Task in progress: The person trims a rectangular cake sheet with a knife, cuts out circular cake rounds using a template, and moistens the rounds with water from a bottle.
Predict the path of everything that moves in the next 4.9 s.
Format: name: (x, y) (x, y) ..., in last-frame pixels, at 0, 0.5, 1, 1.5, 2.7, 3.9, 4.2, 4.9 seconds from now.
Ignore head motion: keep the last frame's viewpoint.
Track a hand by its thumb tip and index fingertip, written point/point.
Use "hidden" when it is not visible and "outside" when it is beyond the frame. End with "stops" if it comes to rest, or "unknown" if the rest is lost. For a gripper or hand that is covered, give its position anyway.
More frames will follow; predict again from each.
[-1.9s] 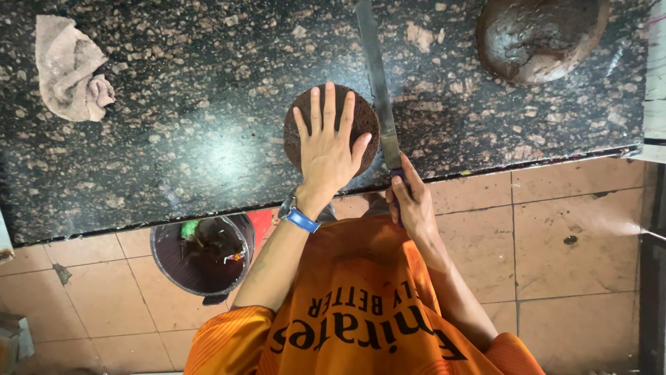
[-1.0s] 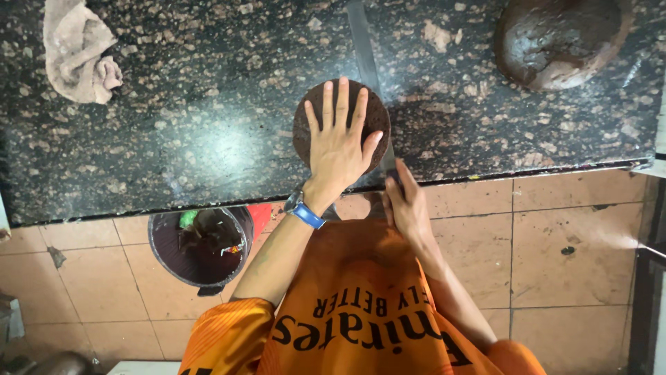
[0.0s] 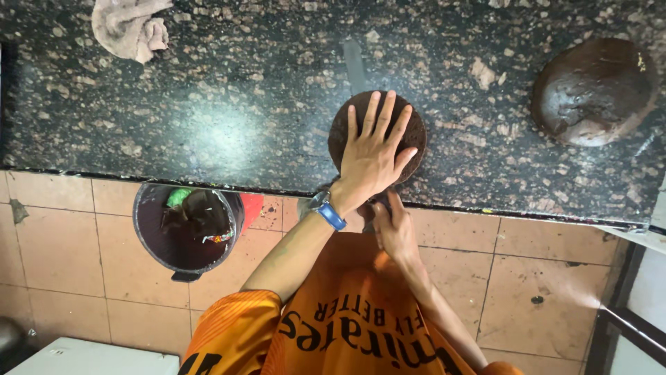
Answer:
long knife with purple handle: (365, 133) (347, 133) (321, 157) (333, 211) (404, 143) (360, 155) (354, 172) (326, 189)
round chocolate cake layer: (377, 139) (377, 139) (377, 139) (367, 143) outside stops
left hand: (414, 150)/(409, 105) (414, 151)/(410, 106) (408, 145)/(400, 101) (363, 120)/(359, 103) (395, 147)/(387, 103) (397, 152)/(392, 107) (401, 151)/(396, 106) (371, 99)/(357, 66)
right hand: (380, 207)/(382, 196) (366, 206)/(364, 196) (357, 223)/(361, 206) (380, 249)/(380, 226) (407, 209)/(396, 216) (368, 212)/(363, 224) (368, 225)/(364, 234) (378, 229)/(383, 219)

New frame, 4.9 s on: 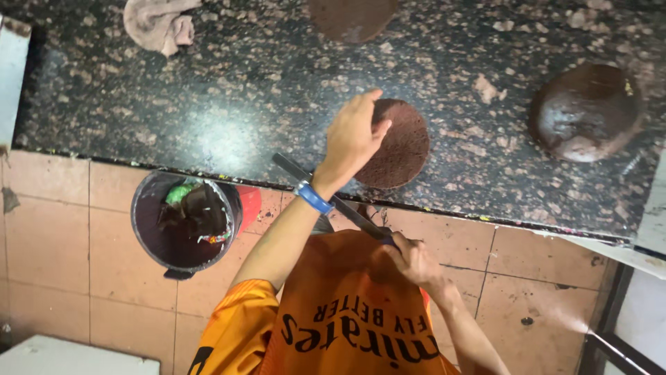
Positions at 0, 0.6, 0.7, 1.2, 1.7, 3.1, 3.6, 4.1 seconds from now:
long knife with purple handle: (339, 205) (398, 179) (421, 163) outside hidden hidden hidden hidden
round chocolate cake layer: (386, 144) (398, 24) (401, 15) (357, 15) stops
clear plastic bottle: hidden outside outside outside outside (138, 176) (37, 163) outside
red bottle cap: hidden hidden hidden outside outside (163, 144) (122, 47) (11, 138)
left hand: (388, 120)/(376, 89) (379, 43)/(380, 35) (380, 39)/(380, 31) (367, 91)/(361, 63) outside (192, 169)/(146, 142) (137, 153)/(78, 123) outside
right hand: (391, 245)/(396, 235) (425, 228)/(426, 227) (436, 218)/(432, 220) outside (391, 9)/outside (124, 186)/(96, 174) (129, 67)/(112, 49) outside

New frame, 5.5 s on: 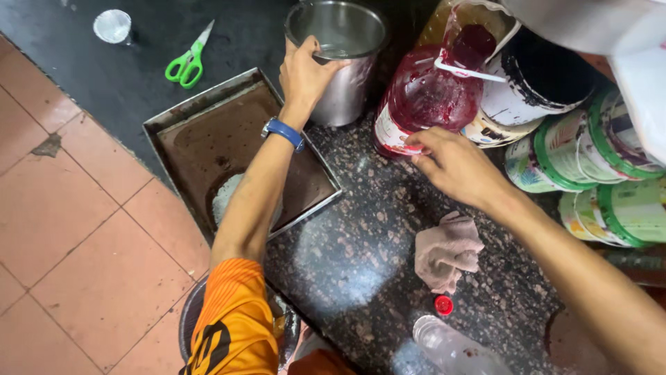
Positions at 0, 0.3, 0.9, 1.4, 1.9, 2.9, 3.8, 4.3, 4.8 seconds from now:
tall steel pot: (335, 57) (347, 74) outside outside outside outside outside outside outside
left hand: (347, 63)/(315, 58) (347, 93)/(308, 78) outside/(497, 353) outside outside outside outside outside outside
right hand: (416, 159)/(411, 140) (436, 174)/(433, 139) outside outside outside outside outside outside outside

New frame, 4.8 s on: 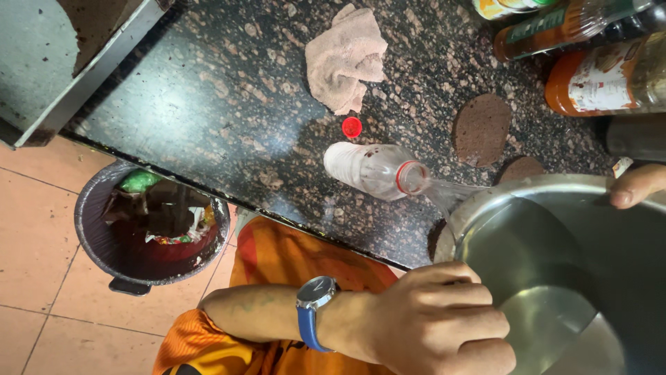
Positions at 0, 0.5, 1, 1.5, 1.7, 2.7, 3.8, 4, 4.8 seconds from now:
clear plastic bottle: (374, 170) (374, 170) (374, 170) (374, 170) (374, 170) (374, 170) (374, 170) (374, 170) (416, 135)
red bottle cap: (352, 127) (352, 127) (352, 127) (352, 127) (352, 127) (352, 127) (352, 127) (377, 117) (484, 159)
tall steel pot: (565, 295) (572, 299) (582, 300) (585, 295) (584, 294) (584, 291) outside outside outside
left hand: (488, 364)/(472, 355) (494, 373)/(486, 359) (512, 374)/(500, 360) (516, 363)/(506, 352) (517, 366)/(505, 350) (511, 354)/(498, 338) (481, 68)/(449, 34) (379, 37)/(349, 14) (459, 170)/(468, 125)
right hand: (604, 236)/(648, 205) (605, 238)/(640, 207) (609, 236)/(636, 205) (612, 239)/(630, 207) (612, 239)/(627, 207) (629, 234)/(629, 203) (483, 104)/(471, 80) (388, 128)/(377, 115) (487, 156)/(483, 135)

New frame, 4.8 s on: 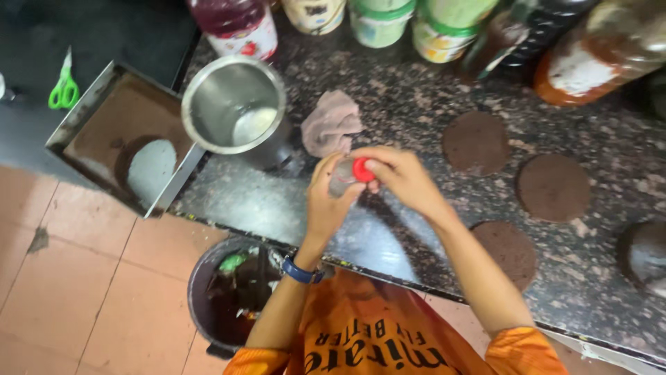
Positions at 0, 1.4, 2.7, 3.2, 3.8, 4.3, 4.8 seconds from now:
domed chocolate cake top: (647, 256) (647, 256) outside (569, 226) hidden hidden hidden
clear plastic bottle: (344, 176) (428, 213) (502, 176) (502, 176) (502, 176) (502, 176) (547, 169)
red bottle cap: (363, 169) (476, 222) (506, 152) (506, 152) (506, 152) (506, 152) (552, 154)
left hand: (361, 184)/(343, 153) (464, 241)/(475, 203) (654, 223)/(625, 196) (559, 267)/(560, 243) (271, 320)/(260, 318) (450, 215)/(416, 177) (530, 172)/(521, 149)
right hand: (367, 165)/(355, 154) (458, 212)/(478, 210) outside (569, 251)/(545, 229) (319, 279)/(305, 265) (462, 236)/(457, 225) (540, 225)/(510, 213)

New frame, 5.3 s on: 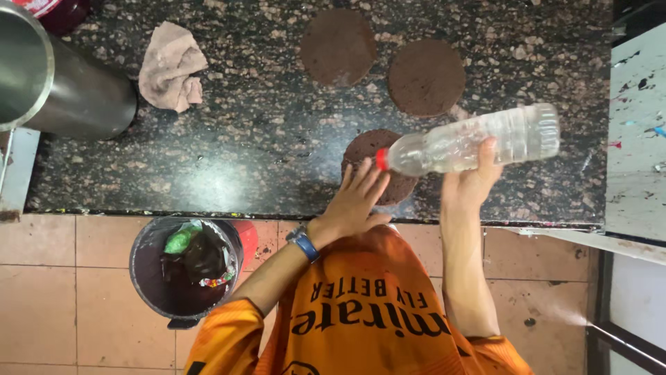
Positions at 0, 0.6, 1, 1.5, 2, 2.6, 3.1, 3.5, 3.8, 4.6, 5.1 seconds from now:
round chocolate cake layer: (380, 167) (380, 167) (380, 167) (380, 167) (378, 167) (354, 148) (350, 156) (350, 156) (350, 156) (357, 151) (354, 170)
clear plastic bottle: (470, 143) (478, 154) (493, 185) (496, 162) (506, 197) (475, 167) (423, 147) (466, 128) (452, 183) (499, 184) (419, 137)
red bottle cap: (382, 159) (392, 157) (405, 191) (409, 153) (421, 184) (383, 165) (340, 166) (383, 133) (374, 187) (391, 169) (334, 148)
left hand: (395, 217)/(391, 172) (386, 200)/(381, 158) (414, 232)/(417, 191) (419, 193)/(414, 153) (362, 163)/(350, 138) (358, 184)/(350, 151) (368, 204)/(358, 164) (402, 179)/(393, 141) (341, 172)/(328, 143) (363, 196)/(373, 162) (364, 233)/(365, 193)
right hand: (491, 141)/(489, 124) (474, 156)/(513, 142) (500, 185)/(534, 170) (505, 168)/(534, 155) (511, 199)/(540, 188) (495, 169)/(498, 150) (432, 150)/(456, 123) (466, 129)/(501, 115) (472, 184)/(487, 169) (476, 180)/(499, 162) (429, 139)/(452, 121)

